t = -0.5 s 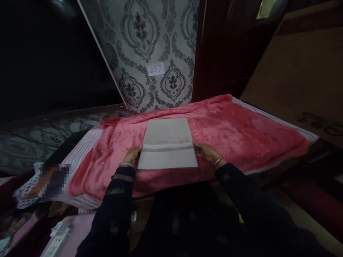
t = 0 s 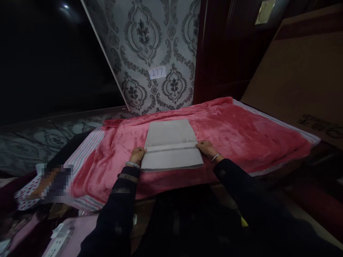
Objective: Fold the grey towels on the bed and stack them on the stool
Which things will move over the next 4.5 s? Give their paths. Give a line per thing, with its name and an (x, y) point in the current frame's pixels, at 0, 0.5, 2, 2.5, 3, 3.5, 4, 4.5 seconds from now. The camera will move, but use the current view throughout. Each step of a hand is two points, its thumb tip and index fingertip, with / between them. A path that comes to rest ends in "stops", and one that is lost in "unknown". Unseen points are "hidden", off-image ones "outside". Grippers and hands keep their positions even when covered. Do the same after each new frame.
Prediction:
folded grey striped towel: (171, 143) (171, 144) (171, 145) (171, 147) (172, 147) (171, 146) (175, 148) (176, 149)
right hand: (194, 147)/(198, 148) (193, 147)/(195, 148) (193, 159)/(192, 154) (196, 161)/(196, 154) (192, 173)/(194, 167) (181, 171)/(179, 171) (182, 174)/(177, 176) (181, 173)/(179, 175)

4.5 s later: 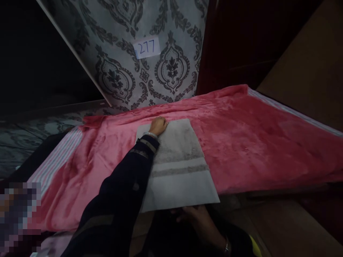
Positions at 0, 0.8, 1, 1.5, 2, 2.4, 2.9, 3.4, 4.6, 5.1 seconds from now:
left hand: (167, 123)/(166, 124) (167, 123)/(166, 124) (167, 123)/(166, 123) (159, 142)/(157, 132) (161, 137)/(158, 129) (156, 135)/(150, 128) (162, 155)/(158, 141) (151, 177)/(155, 162) (152, 212)/(158, 198) (172, 188)/(168, 169)
right hand: (182, 205)/(178, 201) (179, 201)/(178, 200) (179, 201)/(176, 198) (191, 166)/(183, 156) (166, 136)/(166, 128) (177, 132)/(178, 125) (183, 151)/(181, 140) (205, 169)/(200, 155) (198, 201)/(189, 195) (176, 183)/(169, 167)

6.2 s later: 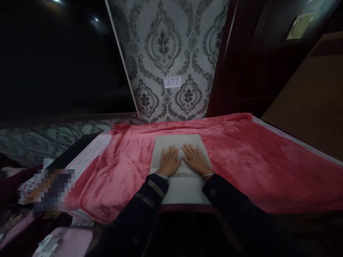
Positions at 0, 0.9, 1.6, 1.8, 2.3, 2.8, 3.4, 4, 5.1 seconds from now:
left hand: (180, 159)/(178, 150) (174, 146)/(173, 140) (160, 142)/(158, 138) (160, 142)/(158, 138) (166, 140)/(164, 133) (171, 144)/(167, 138) (169, 146)/(163, 140) (173, 166)/(170, 155) (168, 187)/(163, 173)
right hand: (184, 157)/(182, 148) (179, 146)/(178, 140) (179, 143)/(179, 136) (169, 148)/(167, 142) (182, 135)/(180, 132) (180, 138)/(180, 135) (191, 147)/(192, 139) (196, 160)/(197, 150) (206, 185)/(204, 170)

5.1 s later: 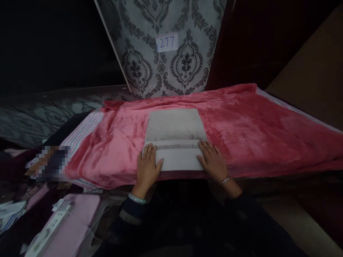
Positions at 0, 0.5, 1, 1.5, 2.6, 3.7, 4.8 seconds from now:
folded grey striped towel: (176, 137) (176, 137) (176, 137) (176, 137) (176, 137) (177, 135) (196, 160)
left hand: (162, 158)/(156, 146) (155, 156)/(153, 145) (170, 130)/(170, 121) (158, 118)/(155, 114) (170, 173)/(167, 153) (181, 156)/(183, 152) (176, 126)/(170, 127)
right hand: (198, 155)/(197, 142) (190, 151)/(186, 138) (172, 132)/(169, 123) (187, 117)/(188, 112) (212, 161)/(211, 147) (193, 155)/(184, 154) (233, 167)/(230, 164)

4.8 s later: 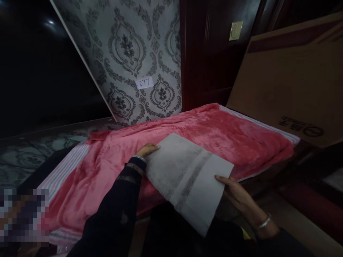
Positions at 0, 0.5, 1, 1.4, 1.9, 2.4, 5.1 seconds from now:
folded grey striped towel: (186, 177) (188, 171) (176, 155) (176, 165) (180, 172) (181, 183) outside
left hand: (162, 148)/(158, 149) (157, 147)/(154, 144) (152, 166)/(150, 166) (155, 170)/(154, 170) (160, 184)/(158, 181) (163, 202)/(160, 195) outside
right hand: (213, 176)/(212, 173) (213, 158)/(213, 157) (193, 127)/(192, 127) (209, 144)/(207, 141) (204, 180)/(192, 182) (203, 188)/(194, 189) unknown

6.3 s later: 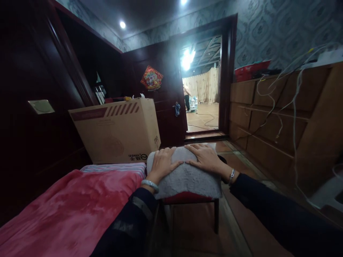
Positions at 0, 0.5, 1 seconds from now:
left hand: (183, 161)/(177, 148) (171, 166)/(167, 151) (100, 253)/(95, 228)

